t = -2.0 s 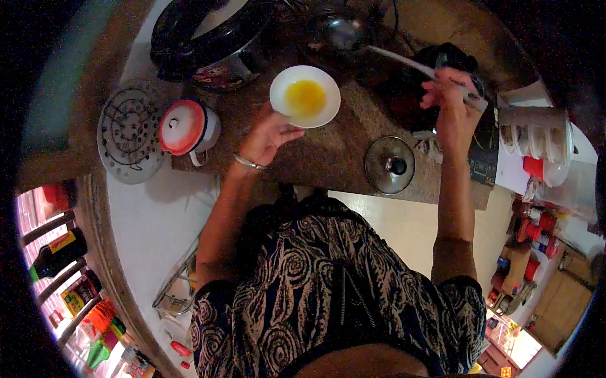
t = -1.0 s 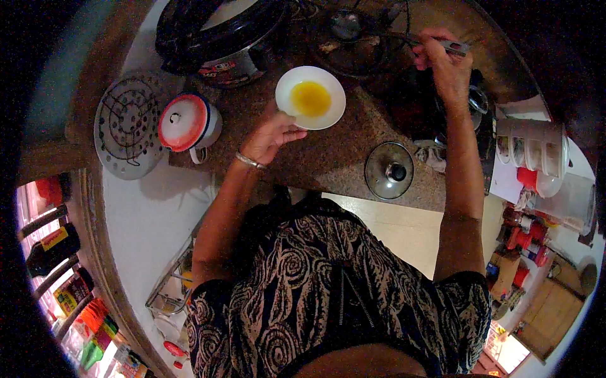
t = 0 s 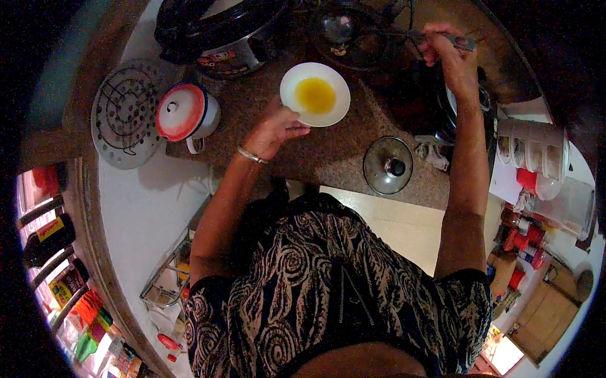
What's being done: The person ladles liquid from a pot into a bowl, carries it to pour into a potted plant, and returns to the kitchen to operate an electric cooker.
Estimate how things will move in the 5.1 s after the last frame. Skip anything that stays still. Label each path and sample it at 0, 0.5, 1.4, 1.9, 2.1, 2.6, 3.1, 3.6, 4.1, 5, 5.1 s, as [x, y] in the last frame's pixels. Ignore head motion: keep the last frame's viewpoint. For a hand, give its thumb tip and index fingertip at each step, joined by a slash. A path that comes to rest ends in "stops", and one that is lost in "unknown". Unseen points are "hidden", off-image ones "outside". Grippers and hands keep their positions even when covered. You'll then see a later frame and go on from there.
small white bowl: [315, 94] [317, 97] [335, 86] [332, 77] [330, 81] [333, 87] [331, 87] [330, 84] [325, 86] [327, 91] [329, 90]
long metal ladle: [393, 32] [394, 41] [405, 87] [450, 58] [451, 44] [439, 44] [431, 44] [425, 42] [417, 41] [409, 53] [411, 53]
left hand: [291, 112]/[298, 100] [296, 116]/[299, 101] [314, 95]/[313, 79] [310, 93]/[311, 79] [308, 98]/[309, 82] [311, 102]/[312, 87] [310, 101]/[310, 88] [310, 101]/[310, 86] [304, 100]/[305, 89] [307, 107]/[310, 91] [308, 106]/[310, 91]
right hand: [433, 34]/[425, 32] [443, 42]/[436, 38] [442, 131]/[438, 125] [492, 68]/[485, 68] [486, 55]/[479, 56] [464, 50]/[461, 48] [454, 52]/[451, 48] [448, 51]/[446, 48] [438, 53]/[437, 49] [432, 64]/[429, 59] [436, 61]/[433, 58]

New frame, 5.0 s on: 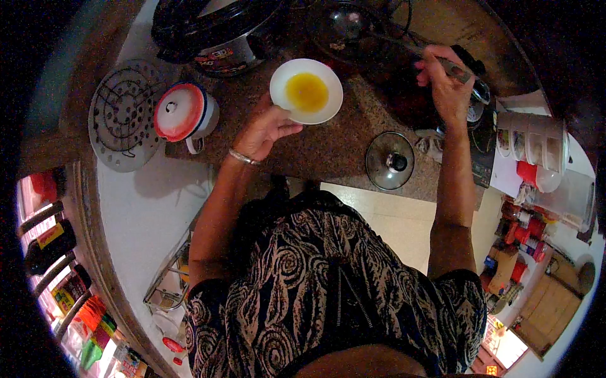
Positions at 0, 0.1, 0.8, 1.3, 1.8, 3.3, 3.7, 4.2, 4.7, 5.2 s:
small white bowl: [306, 91] [308, 90] [286, 87] [318, 84] [328, 81] [300, 85] [301, 93] [326, 94] [322, 81] [322, 82]
long metal ladle: [398, 43] [400, 42] [382, 51] [386, 88] [439, 51] [384, 38] [378, 72] [395, 99] [425, 54] [420, 48]
left hand: [284, 110]/[288, 92] [285, 109]/[289, 92] [261, 107]/[270, 93] [296, 95]/[299, 78] [305, 100]/[307, 83] [276, 104]/[281, 89] [281, 111]/[285, 94] [305, 105]/[308, 89] [299, 97]/[302, 83] [298, 97]/[302, 85]
right hand: [426, 55]/[422, 50] [430, 51]/[426, 48] [450, 66]/[443, 63] [432, 133]/[425, 123] [474, 75]/[467, 71] [432, 47]/[425, 45] [435, 91]/[427, 84] [431, 141]/[427, 133] [455, 79]/[451, 72] [449, 73]/[443, 67]

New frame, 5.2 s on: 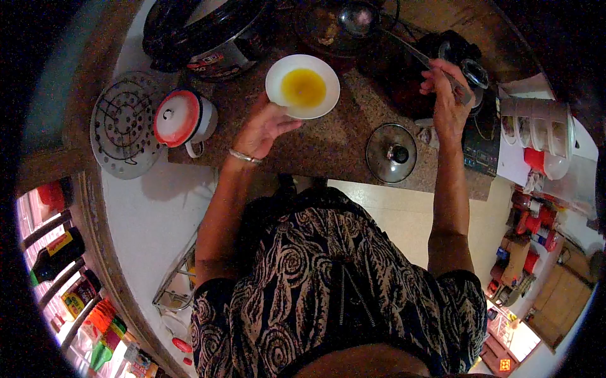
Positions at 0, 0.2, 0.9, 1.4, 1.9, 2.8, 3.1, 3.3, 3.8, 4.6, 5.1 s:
small white bowl: [303, 87] [305, 88] [306, 96] [312, 93] [323, 90] [318, 91] [313, 91] [312, 89] [305, 87] [295, 82] [258, 104]
long metal ladle: [405, 43] [407, 48] [396, 60] [410, 62] [390, 92] [452, 45] [441, 36] [437, 26] [422, 5] outside [340, 46]
left hand: [278, 105]/[284, 90] [282, 106]/[287, 91] [283, 116]/[287, 100] [291, 111]/[295, 95] [302, 101]/[305, 84] [293, 114]/[297, 93] [287, 113]/[290, 92] [286, 109]/[290, 89] [279, 106]/[283, 88] [263, 104]/[269, 86] [228, 132]/[239, 113]
right hand: [439, 68]/[433, 62] [439, 72]/[433, 65] [431, 80]/[425, 74] [454, 80]/[449, 74] [436, 129]/[433, 120] [498, 52]/[487, 53] [485, 26]/[476, 31] [477, 17]/[470, 21] outside outside [437, 53]/[422, 47]

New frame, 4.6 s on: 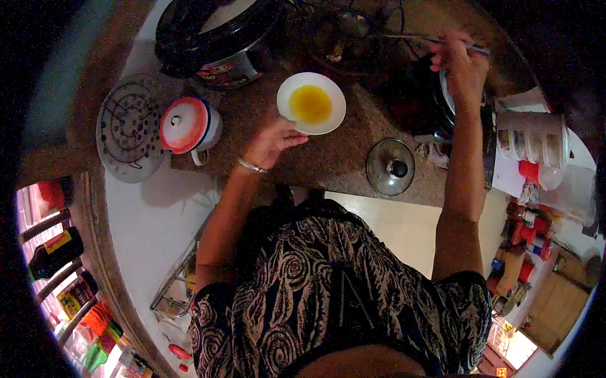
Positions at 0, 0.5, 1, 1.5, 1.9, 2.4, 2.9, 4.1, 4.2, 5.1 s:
small white bowl: [312, 104] [277, 124] [272, 142] [282, 148] [289, 148] [290, 151] [294, 126] stops
long metal ladle: [409, 38] [352, 85] [305, 141] [312, 158] [317, 156] [318, 166] [404, 163] [375, 176] [371, 176] [311, 171]
glass pot lid with black knob: [390, 167] [390, 167] [390, 167] [390, 167] [390, 167] [390, 167] [390, 167] [390, 167] [424, 192] [376, 180]
left hand: [289, 122]/[292, 107] [258, 142]/[265, 127] [258, 154]/[263, 142] [270, 159]/[276, 152] [280, 158]/[284, 152] [281, 162]/[286, 155] [329, 160]/[324, 156] [390, 187]/[388, 187] [385, 189]/[384, 188] [325, 179]/[327, 183]
right hand: [448, 35]/[441, 35] [419, 94]/[409, 88] [343, 166]/[338, 160] [340, 181]/[335, 176] [339, 177]/[336, 173] [337, 185]/[335, 181] [427, 176]/[421, 170] [426, 193]/[433, 177] [430, 191]/[437, 178] [382, 178]/[383, 163]

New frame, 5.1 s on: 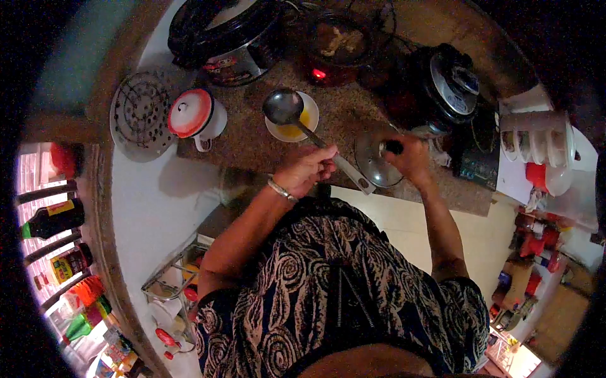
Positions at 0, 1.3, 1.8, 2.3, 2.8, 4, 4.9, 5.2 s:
small white bowl: [292, 122] [292, 122] [292, 122] [292, 122] [292, 122] [292, 122] [265, 118] [282, 116]
long metal ladle: [317, 141] [233, 170] [266, 154] [257, 148] [263, 150] [256, 125] [289, 114] [308, 112]
glass pot lid with black knob: [383, 157] [282, 54] [303, 47] [295, 40] [333, 43] [333, 43] hidden hidden
left hand: [332, 148]/[333, 154] [248, 181]/[251, 189] [283, 166]/[283, 173] [271, 156]/[277, 163] [277, 156]/[279, 163] [234, 146]/[240, 146] [255, 130]/[258, 120] [269, 127]/[271, 115]
right hand: [389, 153]/[389, 138] [265, 53]/[263, 35] [295, 47]/[286, 25] [280, 35]/[281, 9] [291, 126]/[295, 126] [277, 158]/[274, 151] [309, 148]/[305, 140] [335, 151]/[328, 141]

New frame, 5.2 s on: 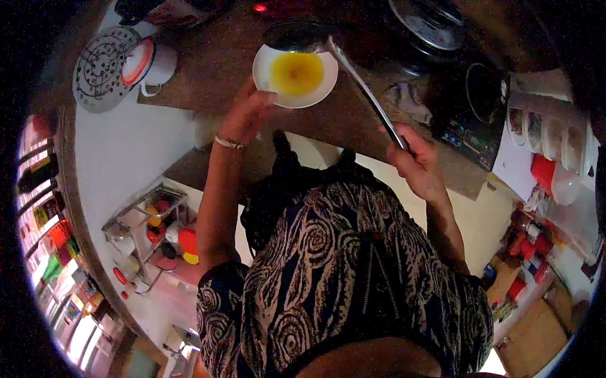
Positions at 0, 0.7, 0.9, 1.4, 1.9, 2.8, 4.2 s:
small white bowl: [295, 73] [439, 89] [447, 94] [441, 99] [439, 98] [429, 105] [441, 91]
long metal ladle: [348, 68] [486, 107] [497, 113] [484, 115] [484, 112] [477, 125] [474, 110]
left hand: [271, 93]/[276, 69] [441, 119]/[435, 92] [450, 128]/[445, 97] [452, 137]/[438, 96] [446, 133]/[437, 97] [438, 134]/[427, 109] [445, 106]/[441, 93]
right hand: [393, 149]/[382, 127] [499, 178]/[497, 164] [506, 180]/[503, 165] [497, 181]/[494, 166] [498, 176]/[495, 163] [493, 182]/[491, 170] [484, 162]/[483, 150]

